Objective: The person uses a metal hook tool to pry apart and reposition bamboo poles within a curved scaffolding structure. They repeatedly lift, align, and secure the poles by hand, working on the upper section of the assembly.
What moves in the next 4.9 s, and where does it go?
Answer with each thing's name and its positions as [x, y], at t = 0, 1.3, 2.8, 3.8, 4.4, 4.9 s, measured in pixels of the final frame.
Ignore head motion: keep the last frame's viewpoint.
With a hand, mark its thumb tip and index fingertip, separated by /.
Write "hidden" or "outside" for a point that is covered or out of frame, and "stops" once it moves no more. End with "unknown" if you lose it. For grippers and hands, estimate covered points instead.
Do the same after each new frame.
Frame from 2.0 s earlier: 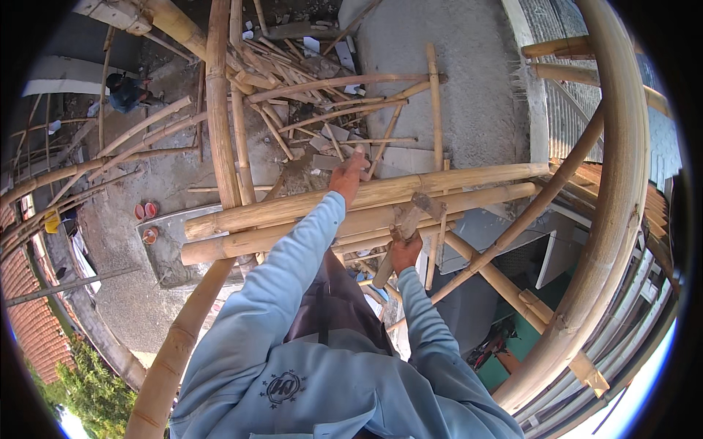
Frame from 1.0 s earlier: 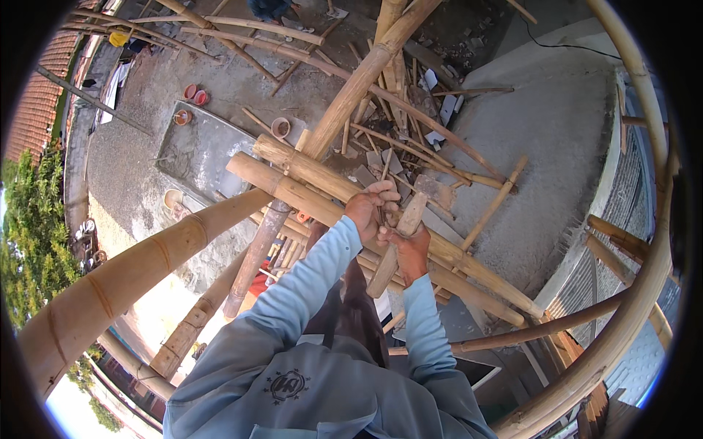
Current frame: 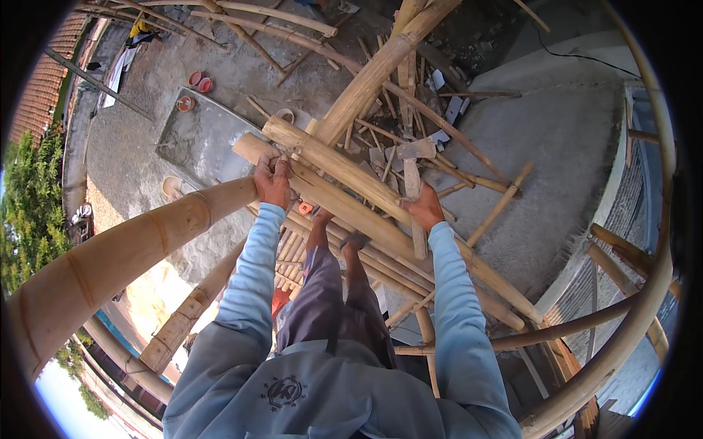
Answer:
wooden-handled hatchet: [413, 181] [405, 190] [369, 124] [346, 155] [306, 150] [453, 205]
left hand: [287, 158]/[287, 156] [303, 133]/[302, 129] [314, 151]/[318, 140] [312, 156]/[319, 149] [292, 154]/[297, 148] [284, 144]/[291, 133]
right hand: [397, 202]/[408, 185] [393, 219]/[403, 198] [339, 159]/[359, 146] [337, 182]/[357, 158] [315, 188]/[329, 171] [437, 226]/[451, 220]

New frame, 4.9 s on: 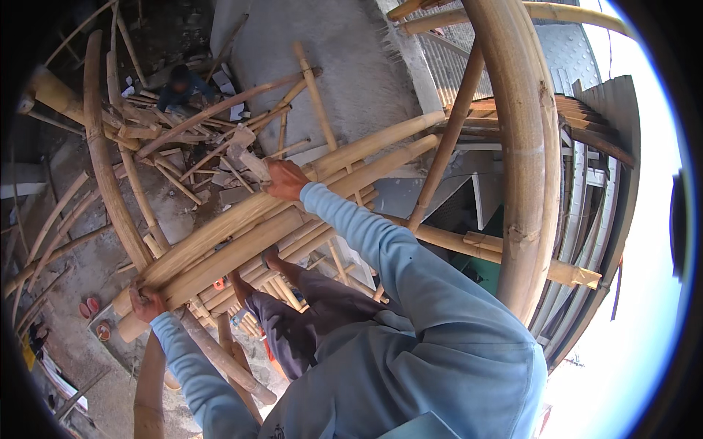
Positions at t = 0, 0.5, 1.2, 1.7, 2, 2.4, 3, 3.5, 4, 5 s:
wooden-handled hatchet: [253, 162] [272, 160] [272, 172] [275, 171] [243, 165] [155, 241] [148, 259] [162, 268] [148, 261] [154, 254]
left hand: [137, 292]/[131, 282] [224, 225]/[203, 222] [233, 235]/[206, 223] [235, 233]/[207, 221] [235, 235]/[208, 224] [236, 236]/[212, 223] [235, 237]/[220, 222] [235, 237]/[213, 225] stops
right hand: [264, 189]/[268, 171] [274, 179]/[274, 164] [279, 195]/[274, 177] [281, 192]/[276, 172] [249, 188]/[247, 166] [165, 255]/[154, 235] [166, 254]/[157, 235] [166, 270]/[159, 246] [163, 251]/[155, 235] [162, 244]/[159, 225]

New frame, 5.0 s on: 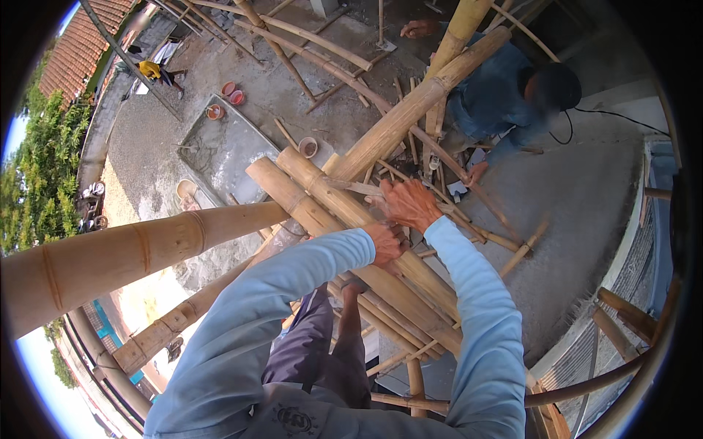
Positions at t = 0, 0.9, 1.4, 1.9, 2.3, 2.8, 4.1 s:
wooden-handled hatchet: [360, 189] [360, 209] [348, 175] [347, 187] [386, 212] [447, 320] [372, 378]
left hand: [395, 267]/[397, 237] [397, 271]/[403, 238] [394, 269]/[401, 236] [394, 266]/[401, 234] [381, 256]/[392, 227] [401, 255]/[404, 230] [443, 326]/[458, 306]
right hand: [374, 197]/[392, 188] [366, 203]/[378, 187] [366, 195]/[382, 180] [369, 201]/[379, 185] [375, 232]/[400, 227] [419, 327]/[426, 333] [357, 375]/[355, 378]

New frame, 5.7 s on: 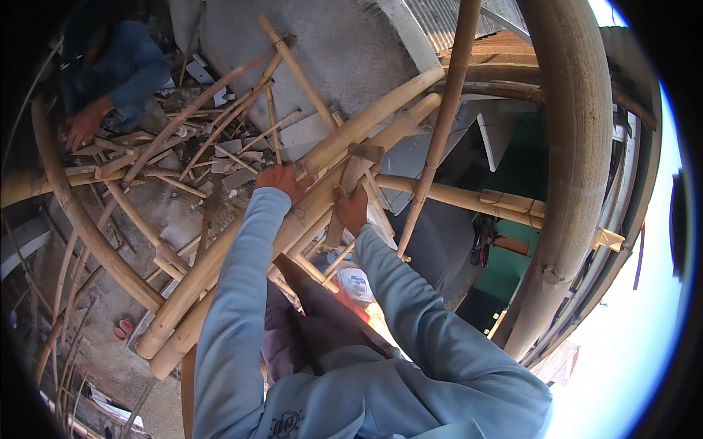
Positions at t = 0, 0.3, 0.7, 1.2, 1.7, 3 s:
wooden-handled hatchet: [351, 178] [350, 173] [350, 172] [336, 237] [313, 257] [385, 329]
left hand: [311, 180]/[285, 168] [311, 178]/[284, 162] [310, 173]/[286, 156] [275, 197]/[253, 192] [268, 229]/[270, 228] [567, 312]/[551, 280]
right hand: [335, 186]/[344, 185] [331, 180]/[341, 184] [338, 184]/[346, 189] [327, 255]/[334, 253] [323, 305]/[336, 274] [382, 348]/[396, 323]

